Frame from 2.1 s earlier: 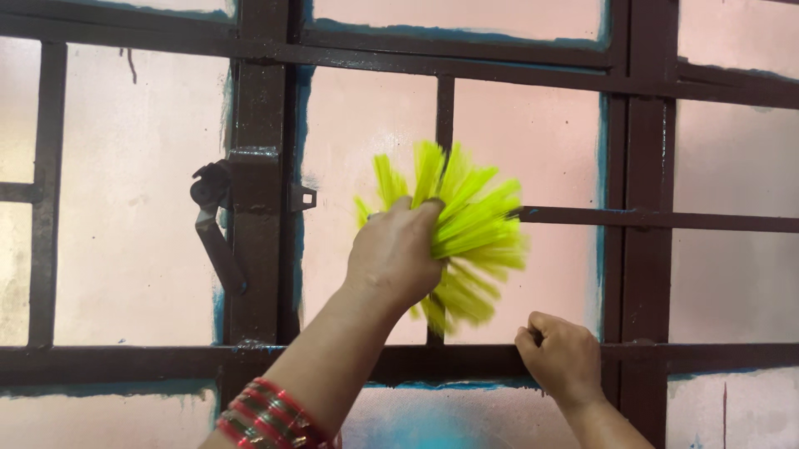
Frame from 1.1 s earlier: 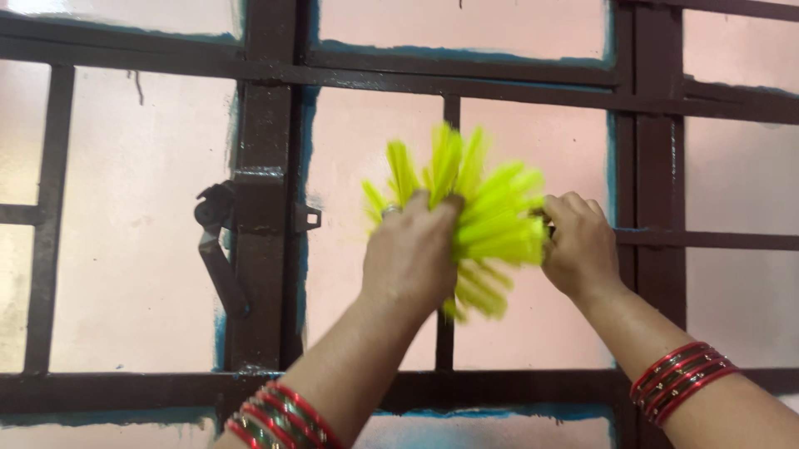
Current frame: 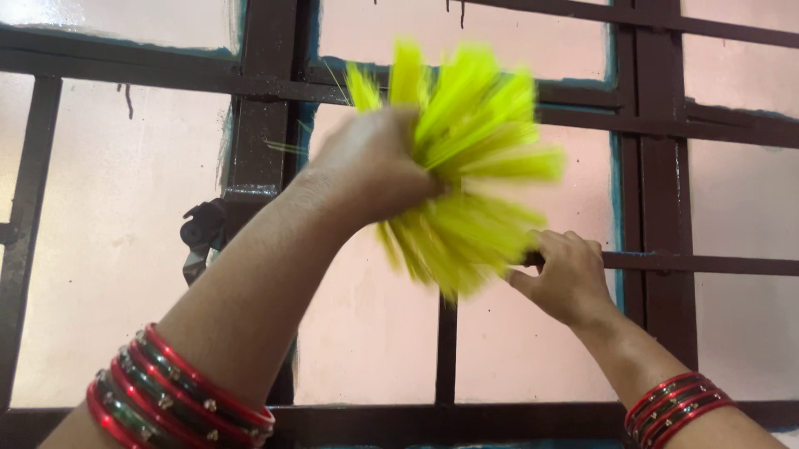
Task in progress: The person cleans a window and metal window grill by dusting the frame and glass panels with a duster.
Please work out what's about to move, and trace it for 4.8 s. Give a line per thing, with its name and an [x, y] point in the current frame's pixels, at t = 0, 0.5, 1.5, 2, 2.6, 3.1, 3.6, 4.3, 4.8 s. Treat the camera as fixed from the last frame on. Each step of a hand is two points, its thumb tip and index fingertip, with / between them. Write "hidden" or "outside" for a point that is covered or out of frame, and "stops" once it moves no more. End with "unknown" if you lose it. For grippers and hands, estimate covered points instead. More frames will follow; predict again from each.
yellow-green bristle duster: [447, 168] [351, 174] [363, 353] [390, 132] [556, 131] [563, 105] [588, 177] [613, 191] [595, 201]
left hand: [431, 188]/[419, 145] [347, 192]/[362, 161] [345, 382]/[367, 345] [430, 176]/[370, 124] [585, 80]/[581, 113] [450, 202]/[423, 163] [451, 212]/[430, 194] stops
right hand: [510, 263]/[525, 266] [498, 272]/[527, 269] [500, 274]/[524, 268] [589, 190]/[604, 147] [532, 218]/[564, 95] [569, 162]/[597, 77] [637, 199]/[578, 173] [654, 204]/[595, 190] [614, 212]/[565, 201]

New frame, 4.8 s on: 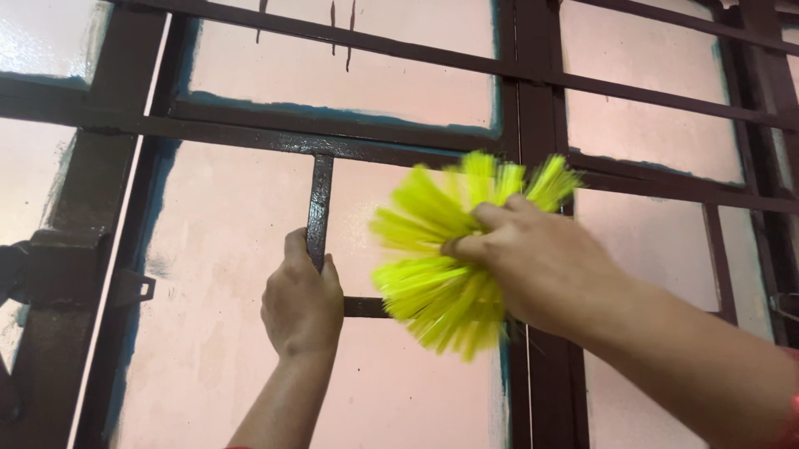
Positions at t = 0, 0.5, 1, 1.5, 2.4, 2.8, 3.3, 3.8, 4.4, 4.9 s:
yellow-green bristle duster: [468, 247] [424, 243] [372, 210] [489, 248] [373, 364] [486, 383] [529, 355] [597, 67] [579, 240] [603, 198]
left hand: [326, 260]/[306, 238] [326, 260]/[305, 238] [340, 255]/[326, 233] [325, 262]/[297, 251] [336, 342]/[320, 335] [310, 339]/[298, 347] [309, 331]/[298, 338] [437, 258]/[419, 262] [450, 257]/[426, 283] [456, 257]/[433, 288]
right hand: [487, 259]/[438, 247] [441, 257]/[399, 241] [413, 198]/[362, 182] [530, 266]/[465, 251] [417, 402]/[370, 401] outside/[471, 441] [585, 372]/[520, 366] [596, 135]/[584, 72] [626, 248]/[569, 219] [623, 226]/[592, 192]

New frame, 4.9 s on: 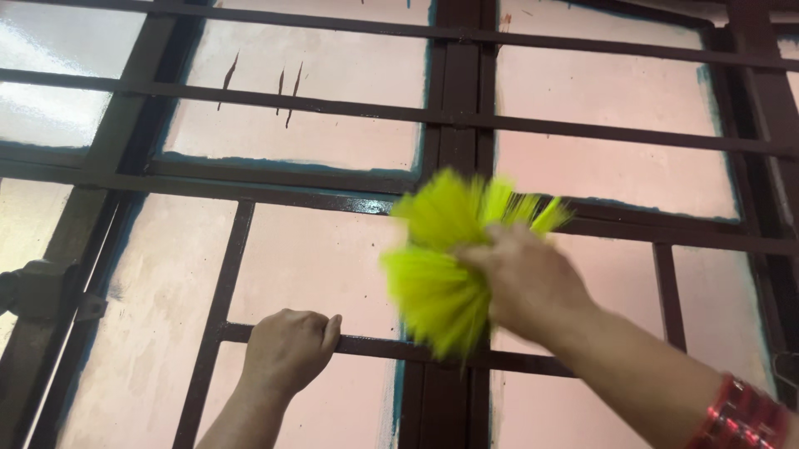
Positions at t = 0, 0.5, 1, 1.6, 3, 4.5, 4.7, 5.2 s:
yellow-green bristle duster: [464, 259] [468, 246] [460, 283] [476, 289] [463, 334] [492, 247] [475, 317] [508, 244]
left hand: [338, 315]/[322, 345] [410, 335]/[394, 352] [414, 343]/[403, 332] [396, 328]/[385, 342] [378, 330]/[373, 347] [389, 330]/[383, 340] [393, 328]/[385, 345] [414, 330]/[401, 340]
right hand: [485, 289]/[455, 254] [482, 267]/[449, 234] [510, 324]/[468, 265] [507, 326]/[467, 291] [494, 375]/[453, 331] [508, 306]/[479, 266] [505, 350]/[466, 317] [533, 314]/[500, 262]

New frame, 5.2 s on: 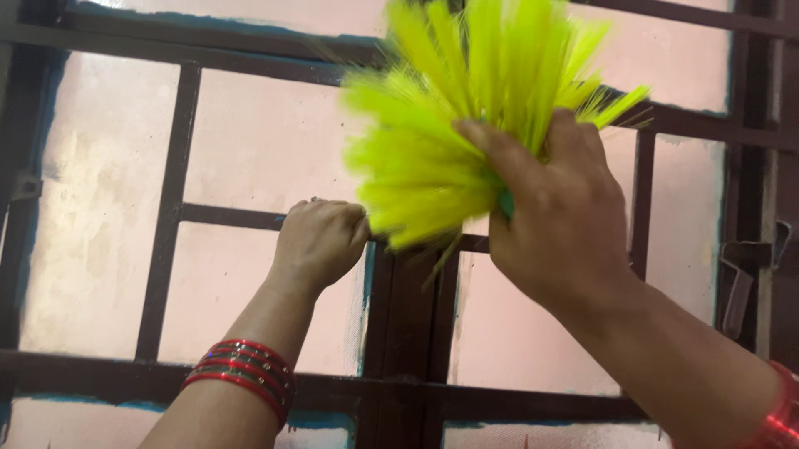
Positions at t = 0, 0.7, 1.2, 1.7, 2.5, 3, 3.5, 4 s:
yellow-green bristle duster: [477, 122] [471, 181] [438, 215] [428, 206] [382, 310] [358, 165] [375, 309] [371, 312]
left hand: [367, 221]/[354, 230] [356, 230]/[347, 227] [332, 235]/[327, 219] [268, 343]/[241, 376] [260, 341]/[237, 371] [252, 342]/[232, 370] [285, 361]/[254, 378] [303, 389]/[282, 366]
right hand: [494, 205]/[465, 143] [487, 253]/[465, 200] [457, 266]/[424, 233] [443, 270]/[408, 220] [410, 360]/[371, 301] [381, 251]/[339, 178] [426, 369]/[378, 300] [401, 374]/[358, 320]

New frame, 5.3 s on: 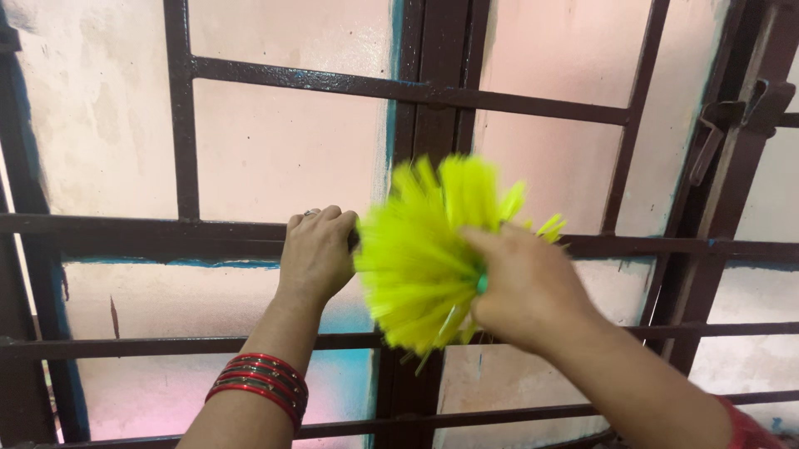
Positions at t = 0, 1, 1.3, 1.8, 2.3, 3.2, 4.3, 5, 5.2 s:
yellow-green bristle duster: [447, 252] [481, 182] [455, 200] [509, 93] [445, 270] [502, 189] [631, 187] [626, 181] [555, 190]
left hand: [366, 250]/[353, 235] [373, 245]/[354, 238] [374, 245]/[352, 234] [375, 243]/[352, 239] [360, 243]/[356, 234] [381, 243]/[355, 239] [482, 152]/[490, 76] [477, 154]/[489, 71] [474, 154]/[485, 72]
right hand: [473, 313]/[468, 237] [503, 254]/[466, 196] [481, 244]/[440, 194] [517, 181]/[493, 110] [474, 290]/[442, 238] [536, 232]/[491, 187] [647, 216]/[605, 173] [623, 209]/[610, 164] [584, 227]/[547, 173]

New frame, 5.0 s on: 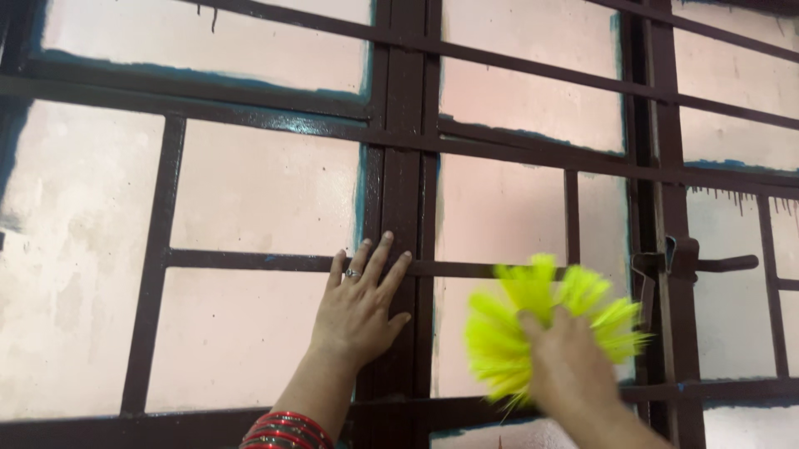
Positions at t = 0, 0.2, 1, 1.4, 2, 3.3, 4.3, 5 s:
yellow-green bristle duster: [549, 331] [490, 345] [451, 208] [308, 148] [34, 220] [225, 252] [124, 206] [59, 227]
left hand: [410, 319]/[409, 251] [408, 320]/[405, 251] [219, 247]/[219, 204] outside outside outside [11, 289]/outside [11, 267]/outside
right hand: [554, 358]/[532, 316] [526, 380]/[480, 329] [459, 274]/[443, 210] [317, 211]/[290, 146] [85, 254]/[38, 201] [264, 272]/[229, 251] [151, 241]/[123, 216] [62, 255]/[50, 234]

